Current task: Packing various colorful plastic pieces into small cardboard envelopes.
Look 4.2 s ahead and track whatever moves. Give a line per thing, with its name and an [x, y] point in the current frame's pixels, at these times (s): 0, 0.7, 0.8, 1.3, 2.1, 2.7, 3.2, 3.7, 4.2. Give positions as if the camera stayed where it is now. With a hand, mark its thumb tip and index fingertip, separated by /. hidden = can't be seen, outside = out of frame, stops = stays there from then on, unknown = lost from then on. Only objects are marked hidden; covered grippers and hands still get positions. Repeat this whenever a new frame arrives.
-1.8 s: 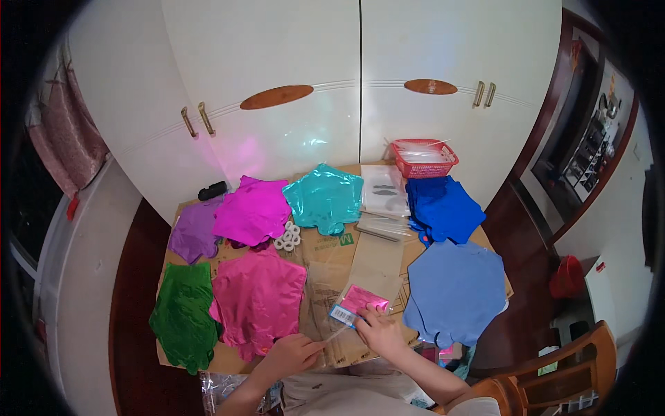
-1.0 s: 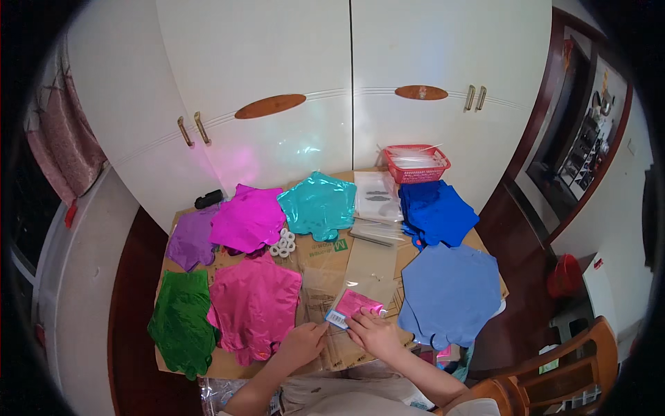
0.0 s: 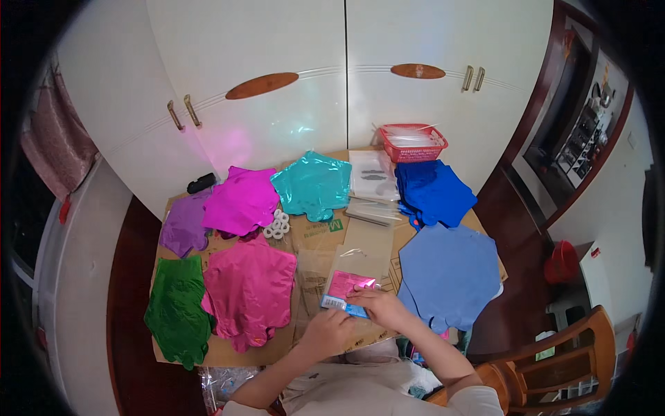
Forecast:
clear packet with cardboard backing and pink foil: [351, 283] [352, 286] [352, 287] [352, 292] [352, 290] [350, 291] [390, 363] [451, 341] [437, 342]
left hand: [350, 328]/[349, 325] [363, 333]/[360, 328] [357, 333]/[355, 328] [314, 329]/[323, 322] [328, 320]/[324, 317] [337, 317]/[324, 309] [352, 373]/[355, 366] [347, 375]/[350, 372] [303, 371]/[306, 372]
right hand: [365, 308]/[350, 298] [366, 314]/[350, 302] [367, 315]/[351, 304] [373, 317]/[352, 309] [369, 320]/[373, 314] [367, 314]/[382, 288] [409, 374]/[406, 368] [458, 351]/[461, 347] [443, 349]/[446, 346]

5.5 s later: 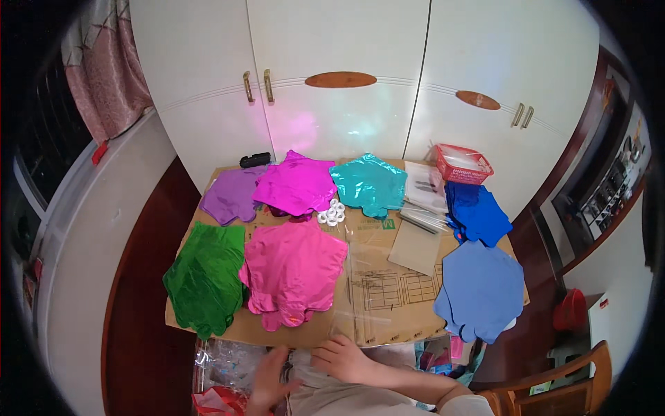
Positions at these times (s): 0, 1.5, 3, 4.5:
pink star-shaped foil balloon: [294, 268] [290, 266] [289, 267] [425, 280]
left hand: [290, 367]/[284, 357] [207, 357]/[204, 355] [281, 306]/[278, 297] [384, 300]/[394, 276]
right hand: [324, 365]/[315, 357] [276, 304]/[279, 300] [293, 271]/[291, 271] [377, 333]/[373, 314]

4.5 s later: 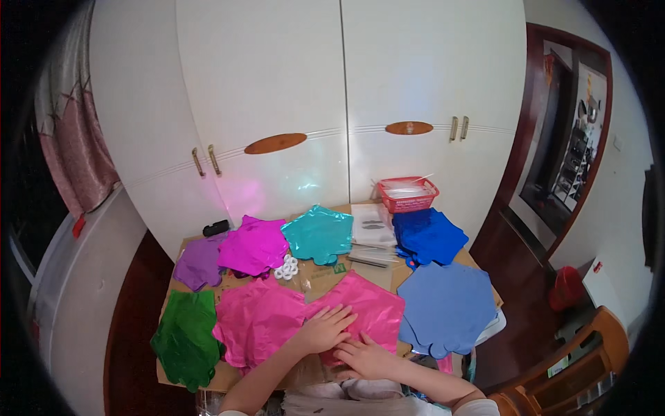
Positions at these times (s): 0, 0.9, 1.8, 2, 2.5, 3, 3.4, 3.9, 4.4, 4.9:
bunch of foil balloons with light blue top sheet: [447, 305] [455, 294] [458, 295] [457, 297] [454, 296] [452, 296] [449, 293] [477, 231] [436, 237] [435, 236]
left hand: [347, 337]/[351, 315] [400, 344]/[411, 322] [422, 283]/[428, 287] [422, 285]/[420, 285] [421, 286]/[420, 270] [422, 288]/[428, 277] [408, 289]/[409, 280] [393, 265]/[393, 260] [345, 287]/[347, 285] [335, 298]/[338, 296]
right hand: [346, 368]/[338, 352] [452, 319]/[457, 321] [453, 327]/[448, 318] [448, 333]/[442, 324] [451, 334]/[445, 324] [448, 333]/[442, 325] [471, 315]/[464, 303] [495, 198]/[496, 200] [418, 250]/[419, 251] [408, 253]/[415, 249]

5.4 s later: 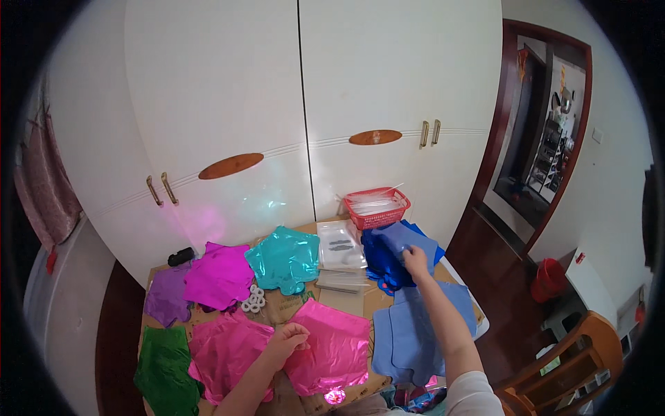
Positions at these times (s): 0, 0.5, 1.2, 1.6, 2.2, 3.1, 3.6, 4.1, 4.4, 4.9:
bunch of foil balloons with light blue top sheet: [408, 244] [412, 247] [403, 245] [410, 242] [287, 238] [281, 252] [280, 246] [337, 205] [367, 158] [308, 221]
left hand: [305, 335]/[306, 334] [304, 342]/[306, 340] [293, 349]/[296, 346] [288, 350]/[290, 346] [261, 354]/[262, 350] [262, 308]/[260, 299] [276, 283]/[279, 276] [278, 282]/[285, 276] [278, 283]/[286, 274] [266, 297]/[262, 279]
right hand: [404, 249]/[405, 249] [388, 261]/[384, 254] [382, 264]/[386, 264] [417, 236]/[420, 241] [283, 274]/[286, 268] [278, 277]/[286, 274] [294, 247]/[297, 251] [355, 175]/[352, 179] [359, 146]/[359, 148] [287, 184]/[282, 175]

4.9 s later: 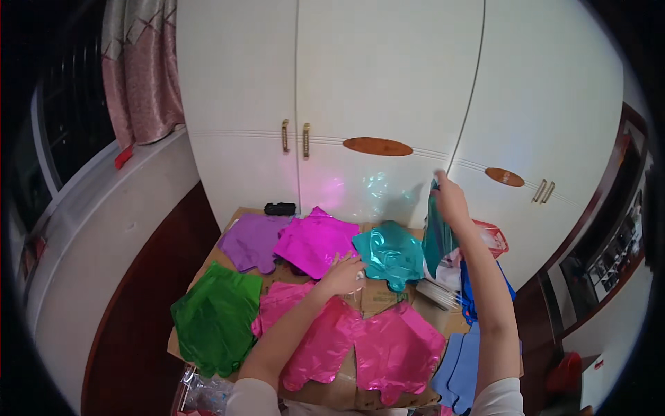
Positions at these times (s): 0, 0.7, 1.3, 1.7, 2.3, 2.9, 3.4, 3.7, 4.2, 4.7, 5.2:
bunch of foil balloons with light blue top sheet: [437, 229] [313, 240] [311, 242] [317, 201] [255, 238] [256, 238] [276, 216] [317, 171] [297, 192] [218, 248] [214, 320]
left hand: [360, 282]/[362, 263] [295, 282]/[297, 278] [291, 277]/[291, 265] [248, 275]/[244, 264] [246, 284]/[235, 271] [246, 278]/[239, 263] [245, 276]/[245, 268] [247, 276]/[244, 266] [255, 265]/[245, 254] [216, 275]/[212, 265] [198, 373]/[195, 369]
right hand: [432, 188]/[430, 177] [317, 276]/[316, 271] [321, 250]/[326, 249] [311, 193]/[311, 185] [245, 270]/[248, 267] [245, 262]/[250, 260] [298, 185]/[299, 189] [334, 139]/[335, 143] [300, 173]/[298, 162] [233, 292]/[232, 288] [202, 366]/[206, 361]

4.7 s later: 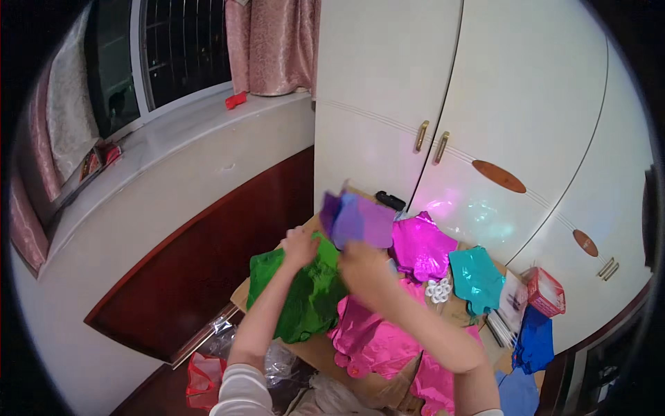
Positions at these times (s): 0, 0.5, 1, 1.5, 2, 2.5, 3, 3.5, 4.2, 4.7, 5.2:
bunch of foil balloons with light blue top sheet: [348, 220] [299, 285] [297, 281] [298, 275] [480, 233] [469, 378] [455, 374] [449, 376] [446, 377] [433, 390] [431, 390]
left hand: [315, 243]/[313, 231] [253, 328]/[251, 323] [257, 323]/[255, 316] [277, 318]/[272, 302] [277, 318]/[274, 294] [401, 372]/[410, 350] [387, 399]/[392, 384] [393, 412]/[398, 397] outside/[398, 405] outside outside
right hand: [348, 266]/[347, 262] [264, 324]/[271, 320] [270, 314]/[278, 309] [295, 274]/[299, 279] [496, 239]/[496, 234] [428, 391]/[431, 388] [468, 377]/[482, 359] [473, 369]/[485, 354] [472, 368]/[485, 349] [465, 386]/[464, 376] [455, 350]/[465, 329]

